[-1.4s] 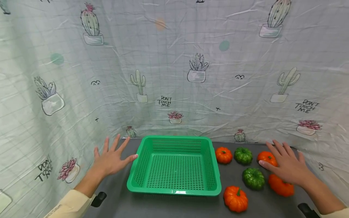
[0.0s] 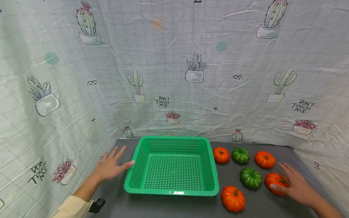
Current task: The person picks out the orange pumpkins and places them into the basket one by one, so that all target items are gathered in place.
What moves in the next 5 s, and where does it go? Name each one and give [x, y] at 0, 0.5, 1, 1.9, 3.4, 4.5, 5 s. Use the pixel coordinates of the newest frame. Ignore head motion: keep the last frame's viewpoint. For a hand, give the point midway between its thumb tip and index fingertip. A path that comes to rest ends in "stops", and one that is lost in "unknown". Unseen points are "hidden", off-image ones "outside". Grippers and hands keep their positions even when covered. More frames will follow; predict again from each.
orange pumpkin: [277, 184] [277, 184] [276, 184] [276, 179] [261, 168] [245, 162] [240, 159]
left hand: [127, 155] [127, 164] [130, 169] [130, 170] [130, 173] stops
right hand: [275, 173] [278, 180] [277, 181] [279, 178] [262, 167] [245, 159] [239, 157]

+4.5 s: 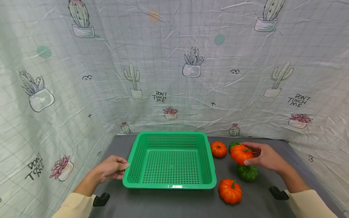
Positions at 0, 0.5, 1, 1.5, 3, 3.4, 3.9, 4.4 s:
orange pumpkin: [242, 155] [237, 153] [229, 152] [221, 151] [197, 148] [190, 147] [184, 147] [178, 147]
right hand: [242, 153] [236, 151] [228, 150] [220, 149] [196, 146] [189, 146] [182, 146] [177, 145]

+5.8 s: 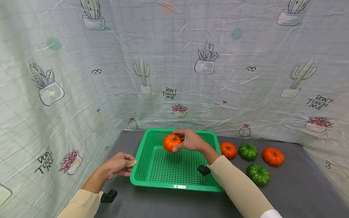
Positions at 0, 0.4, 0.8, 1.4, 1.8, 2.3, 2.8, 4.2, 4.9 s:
orange pumpkin: [173, 144] [169, 143] [167, 143] [167, 145] [166, 145] [165, 148] [165, 149] [166, 154] [166, 154]
right hand: [171, 143] [168, 142] [166, 142] [165, 143] [164, 144] [163, 146] [163, 148] [167, 149] [192, 137]

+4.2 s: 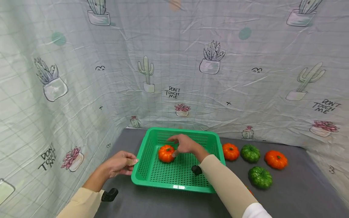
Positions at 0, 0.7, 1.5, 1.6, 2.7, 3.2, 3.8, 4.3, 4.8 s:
orange pumpkin: [249, 197] [249, 197] [249, 197] [249, 197] [245, 200] [247, 198] [248, 191] [249, 188] [250, 185]
right hand: [169, 149] [195, 137] [227, 159] [232, 163] [241, 193] [242, 194] [243, 187] [245, 183] [245, 181]

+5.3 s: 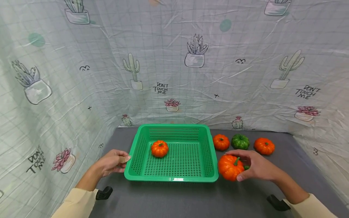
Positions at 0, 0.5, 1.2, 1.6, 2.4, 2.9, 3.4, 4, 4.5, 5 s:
orange pumpkin: [231, 168] [225, 164] [214, 159] [207, 156] [198, 149] [190, 143] [186, 139] [185, 138] [184, 139] [183, 141]
right hand: [230, 165] [225, 162] [214, 158] [206, 155] [195, 148] [188, 141] [185, 137] [184, 135] [182, 137] [181, 138]

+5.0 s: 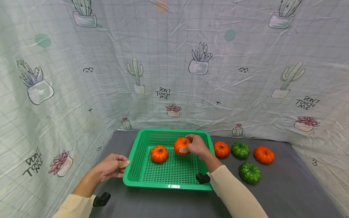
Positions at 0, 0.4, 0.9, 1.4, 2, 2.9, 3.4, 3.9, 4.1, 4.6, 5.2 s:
orange pumpkin: [183, 147] [182, 147] [182, 149] [182, 150] [183, 152] stops
right hand: [181, 144] [181, 145] [180, 146] [181, 147] [181, 150] [181, 151] [186, 144] [206, 133] [214, 133] [229, 134] [244, 138]

